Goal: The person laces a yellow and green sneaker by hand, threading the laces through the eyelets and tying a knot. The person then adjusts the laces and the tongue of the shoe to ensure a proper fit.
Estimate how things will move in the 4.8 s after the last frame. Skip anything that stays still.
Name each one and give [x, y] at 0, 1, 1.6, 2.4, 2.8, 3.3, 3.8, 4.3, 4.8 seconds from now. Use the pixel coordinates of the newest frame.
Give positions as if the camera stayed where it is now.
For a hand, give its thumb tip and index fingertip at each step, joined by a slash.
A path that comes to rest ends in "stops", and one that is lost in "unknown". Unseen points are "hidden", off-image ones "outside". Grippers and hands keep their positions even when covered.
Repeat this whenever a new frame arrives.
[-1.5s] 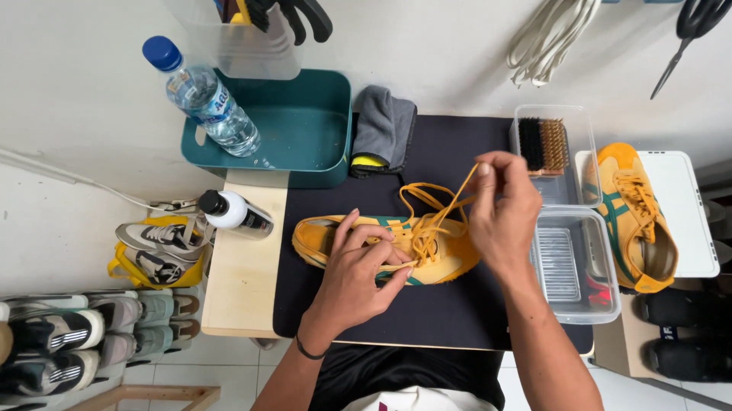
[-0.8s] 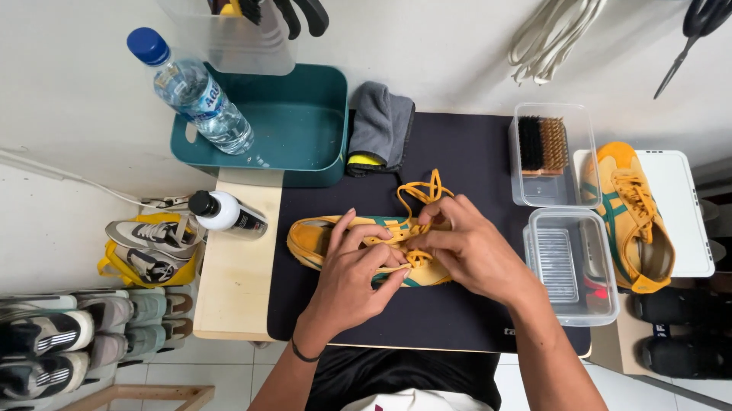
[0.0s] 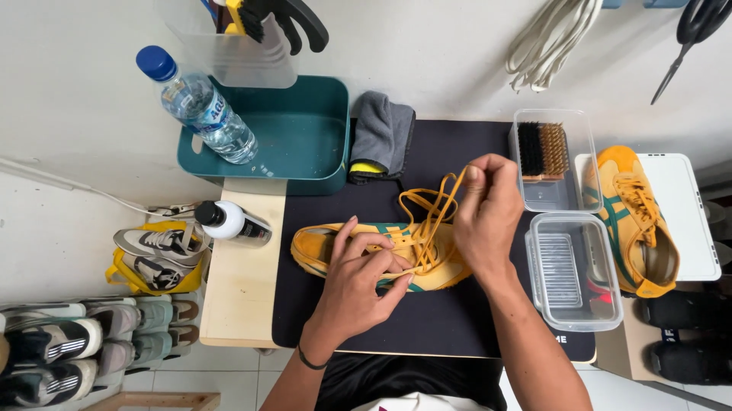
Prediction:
yellow shoelace: [431, 217] [426, 207] [432, 206] [432, 202] [428, 201] [426, 205] [427, 205] [423, 204] [424, 223]
left hand: [409, 274]/[396, 277] [416, 269]/[394, 276] [413, 254]/[398, 258] [405, 230]/[404, 229] [404, 223]/[393, 225] [405, 222]/[395, 223] [401, 223]/[401, 221] [399, 223]/[397, 224] [401, 224]/[395, 224]
right hand: [481, 168]/[475, 172] [451, 195]/[443, 196] [417, 248]/[427, 244] [419, 251]/[422, 255] [419, 251]/[416, 257] [427, 280]/[428, 255] [432, 270]/[439, 282] [411, 242]/[408, 242] [469, 331]/[473, 335]

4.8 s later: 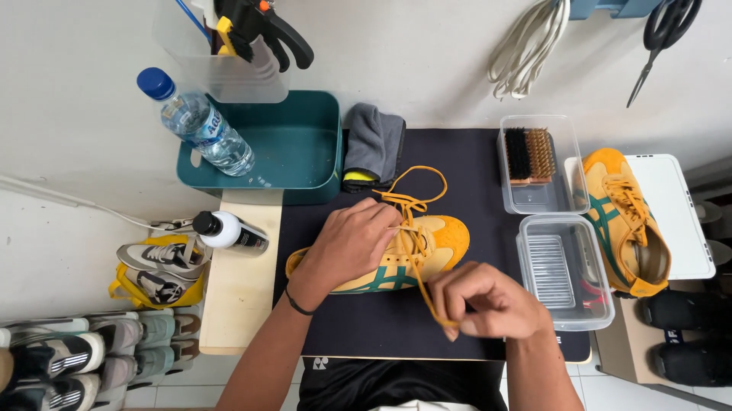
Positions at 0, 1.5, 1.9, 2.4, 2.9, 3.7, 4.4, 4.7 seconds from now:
yellow shoelace: [412, 228] [406, 241] [414, 255] [415, 261] [417, 259] [417, 271] [413, 280] [418, 282]
left hand: [393, 230]/[387, 231] [390, 230]/[386, 231] [390, 232]/[389, 228] [397, 230]/[397, 227] [398, 233]/[396, 232] [383, 226]/[403, 211] [393, 228]/[396, 225] [394, 226]/[396, 226]
right hand: [457, 331]/[462, 335] [391, 249]/[396, 254] [423, 248]/[436, 278] [415, 239]/[418, 239] [416, 249]/[424, 233] [417, 287]/[469, 292] [396, 262]/[402, 265] [439, 340]/[446, 341]

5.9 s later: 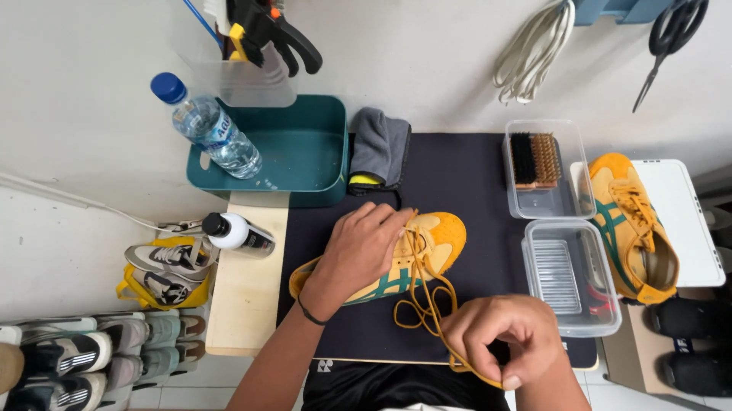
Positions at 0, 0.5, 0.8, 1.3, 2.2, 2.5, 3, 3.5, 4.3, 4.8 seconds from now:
yellow shoelace: [429, 295] [429, 305] [428, 306] [440, 295] [439, 298] [438, 295] [436, 284] [438, 289] [439, 283] [449, 262]
left hand: [397, 230]/[411, 210] [402, 231]/[415, 200] [397, 231]/[419, 211] [400, 232]/[403, 237] [410, 269]/[404, 273] [403, 268]/[407, 264] [405, 277]/[411, 275] [408, 275]/[405, 274] [407, 278]/[406, 275] [407, 279]/[409, 281]
right hand: [504, 386]/[501, 379] [421, 248]/[417, 233] [409, 243]/[407, 241] [466, 216]/[463, 207] [435, 224]/[435, 231] [445, 225]/[423, 209] [457, 210]/[449, 209] [433, 260]/[410, 261] [426, 260]/[420, 262] [516, 183]/[507, 182]

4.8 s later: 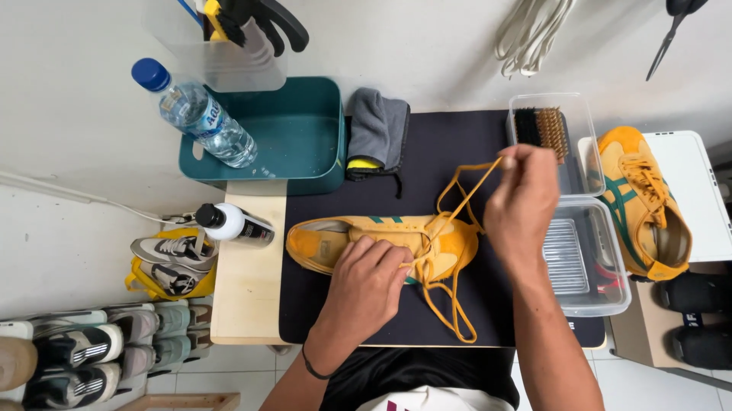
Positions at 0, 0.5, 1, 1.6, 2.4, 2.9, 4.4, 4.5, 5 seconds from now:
yellow and green sneaker: [382, 248] [381, 246] [380, 245] [381, 248] [380, 248] [381, 251] [377, 267] stops
yellow shoelace: [448, 245] [435, 251] [442, 233] [435, 234] [440, 229] [440, 204] [424, 189] [421, 188] [428, 189]
left hand: [405, 265]/[407, 266] [405, 262]/[407, 262] [403, 264]/[405, 265] [439, 282]/[412, 257] [414, 251]/[409, 249] [416, 237]/[415, 234] [373, 226]/[371, 231] [374, 228]/[372, 233] [390, 226]/[388, 214]
right hand: [516, 161]/[507, 160] [429, 243]/[405, 243] [488, 166]/[484, 166] [420, 241]/[421, 247] [451, 200]/[448, 177] [425, 260]/[435, 270] [438, 238]/[438, 260] [438, 244]/[443, 262] [435, 211]/[450, 201]

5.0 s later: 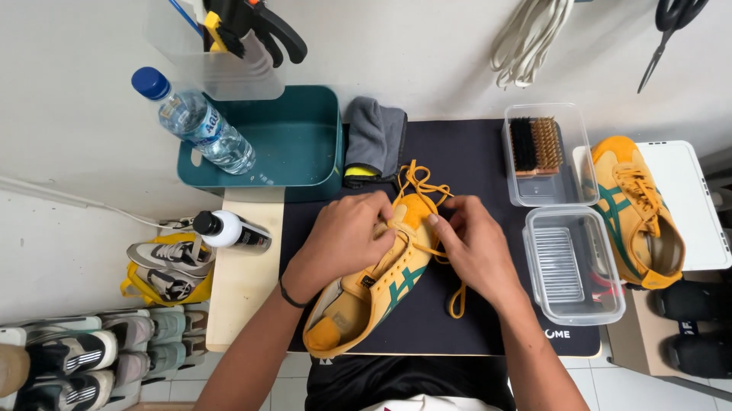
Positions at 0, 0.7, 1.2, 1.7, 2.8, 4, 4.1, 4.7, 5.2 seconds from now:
yellow shoelace: [426, 196] [418, 194] [425, 196] [422, 196] hidden [440, 209] [442, 215] [444, 204] [460, 223]
left hand: [388, 233]/[386, 221] [361, 221]/[367, 200] [385, 252]/[367, 221] [375, 245]/[375, 239] [364, 228]/[362, 238] [371, 234]/[366, 222] [369, 235]/[364, 225] [380, 235]/[376, 226] [378, 233]/[378, 227]
right hand: [433, 218]/[448, 209] [435, 229]/[433, 215] [410, 254]/[422, 251] [418, 255]/[424, 255] unknown

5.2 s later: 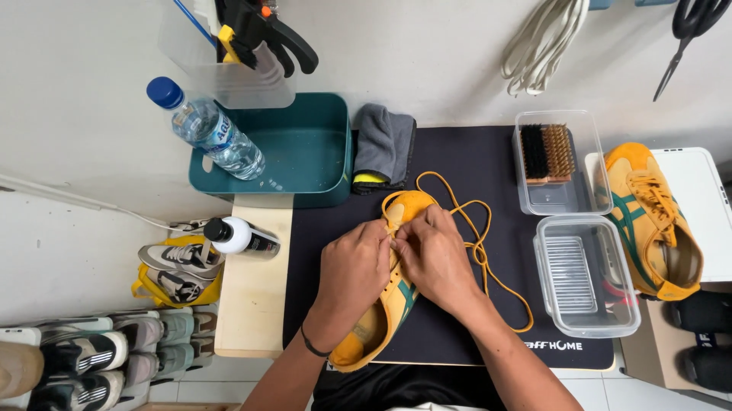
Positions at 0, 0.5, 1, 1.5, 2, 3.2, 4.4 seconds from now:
yellow shoelace: [469, 231] [460, 221] [458, 220] [458, 219] [456, 222] [469, 228] [451, 211]
left hand: [387, 240]/[386, 234] [384, 237]/[383, 238] [394, 242]/[392, 240] [400, 246]/[396, 244] [397, 241]/[396, 236] [394, 239]/[402, 222] [434, 286]/[407, 279]
right hand: [395, 244]/[402, 241] [402, 254]/[405, 239] [420, 240]/[417, 246] [417, 242]/[422, 246] [454, 250]/[466, 260] [409, 254]/[415, 252] [439, 245]/[442, 241]

